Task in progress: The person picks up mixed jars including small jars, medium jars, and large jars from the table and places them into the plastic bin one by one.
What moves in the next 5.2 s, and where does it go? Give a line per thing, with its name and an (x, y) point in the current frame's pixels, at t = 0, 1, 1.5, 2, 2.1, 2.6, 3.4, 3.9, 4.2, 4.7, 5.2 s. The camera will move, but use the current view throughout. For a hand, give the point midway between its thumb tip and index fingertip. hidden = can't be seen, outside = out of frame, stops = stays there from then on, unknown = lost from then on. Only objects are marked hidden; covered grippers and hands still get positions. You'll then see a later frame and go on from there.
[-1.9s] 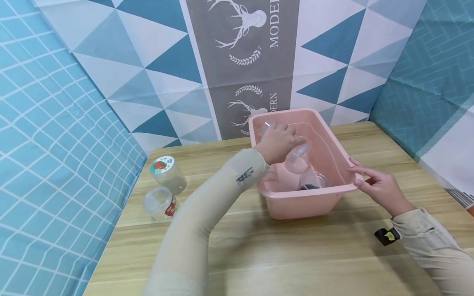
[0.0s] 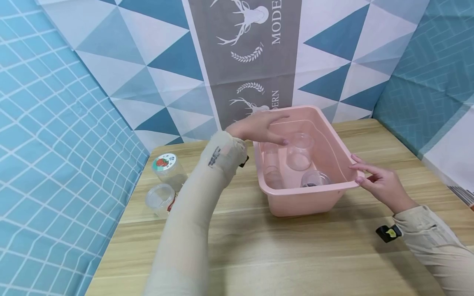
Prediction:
left hand: (287, 129) (215, 138) (191, 163) (164, 178) (157, 179) (131, 183) (141, 193) (141, 196) (145, 200) (147, 199) (154, 199)

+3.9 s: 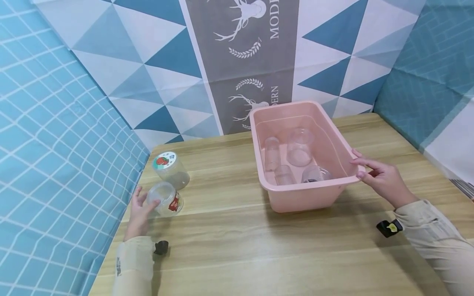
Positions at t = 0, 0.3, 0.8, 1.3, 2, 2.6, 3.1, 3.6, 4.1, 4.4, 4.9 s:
clear jar with red label: (166, 200) (165, 199) (166, 197) (167, 197) (161, 194) (158, 190) (156, 182) (156, 179) (159, 172) (158, 167) (157, 160)
left hand: (142, 195) (145, 199) (147, 198) (155, 197) (149, 193) (145, 188) (146, 180) (148, 177) (152, 170) (150, 163) (151, 155)

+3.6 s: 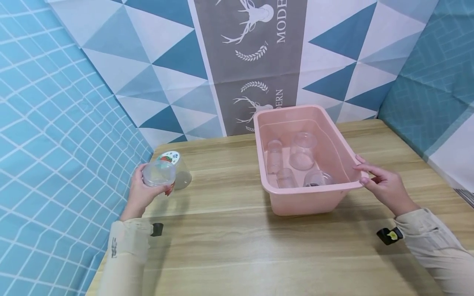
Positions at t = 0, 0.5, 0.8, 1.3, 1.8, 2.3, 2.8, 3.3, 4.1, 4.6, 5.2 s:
clear jar with red label: (161, 177) (163, 170) (163, 165) (162, 159) (162, 152) (169, 148) (183, 144) (206, 151) (219, 148) (218, 143) (224, 134)
left hand: (152, 175) (156, 168) (155, 161) (156, 153) (156, 145) (163, 140) (179, 136) (202, 145) (217, 144) (216, 138) (221, 128)

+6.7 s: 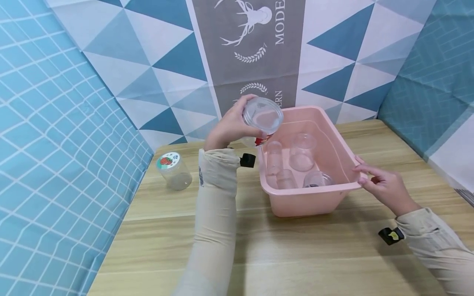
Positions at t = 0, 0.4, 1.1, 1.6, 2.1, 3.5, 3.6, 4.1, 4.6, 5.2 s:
clear jar with red label: (260, 121) (278, 118) (295, 133) (304, 165) stops
left hand: (258, 115) (276, 112) (290, 111) (285, 115) (263, 118) (174, 131) (168, 133) (152, 154) (159, 163) (162, 168)

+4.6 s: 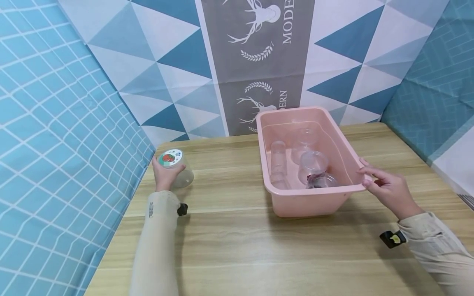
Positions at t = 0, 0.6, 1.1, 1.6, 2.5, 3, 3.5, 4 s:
clear jar with strawberry-print lid: (176, 168) (176, 167) (177, 166) (174, 165) (169, 153) (168, 139) (165, 135) (163, 131)
left hand: (162, 160) (164, 165) (167, 168) (164, 166) (161, 152) (159, 138) (159, 132) (159, 129)

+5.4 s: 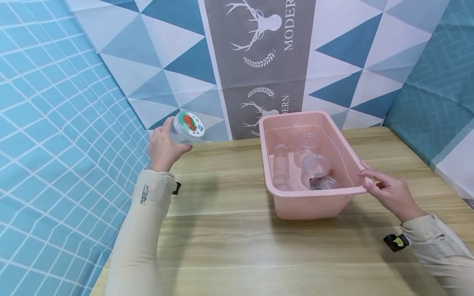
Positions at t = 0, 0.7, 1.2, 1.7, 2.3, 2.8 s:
clear jar with strawberry-print lid: (185, 129) (205, 130) (216, 125) (229, 123) (245, 114) (259, 110)
left hand: (177, 132) (197, 132) (209, 127) (223, 126) (240, 117) (252, 112)

